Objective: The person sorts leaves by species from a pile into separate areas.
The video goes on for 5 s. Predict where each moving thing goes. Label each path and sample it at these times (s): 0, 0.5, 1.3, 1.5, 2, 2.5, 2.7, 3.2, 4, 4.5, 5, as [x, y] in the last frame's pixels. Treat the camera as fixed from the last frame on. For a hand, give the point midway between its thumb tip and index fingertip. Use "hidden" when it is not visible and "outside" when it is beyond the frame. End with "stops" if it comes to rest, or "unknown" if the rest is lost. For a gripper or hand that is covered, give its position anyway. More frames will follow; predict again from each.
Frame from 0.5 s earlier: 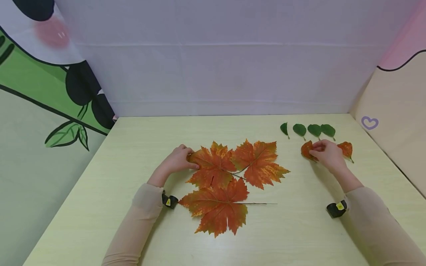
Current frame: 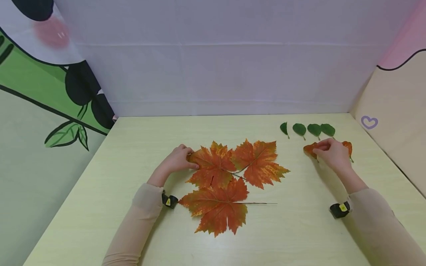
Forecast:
large orange maple leaf: [217, 206] [217, 206] [217, 206] [217, 206] [216, 205] [215, 205] [214, 208] [193, 210] [156, 156] [167, 144] [169, 140]
left hand: [191, 161] [191, 159] [188, 186] [187, 198] [184, 201] [183, 197] [182, 196] [162, 188] [146, 129] [156, 120] [159, 119]
right hand: [308, 148] [275, 154] [264, 162] [266, 163] [264, 163] [262, 159] stops

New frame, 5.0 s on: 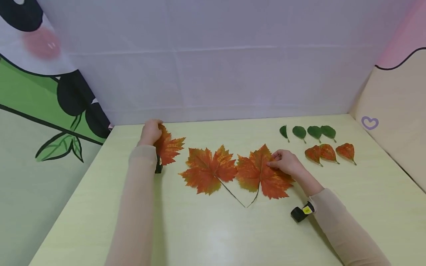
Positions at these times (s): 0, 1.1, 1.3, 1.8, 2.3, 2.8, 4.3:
large orange maple leaf: [166, 147] [157, 147] stops
large orange maple leaf: [210, 169] [210, 169] [212, 169] [211, 169] [206, 155] [207, 145] [206, 145]
left hand: [156, 126] [187, 174] [187, 178] [185, 179] [184, 153] [184, 138] unknown

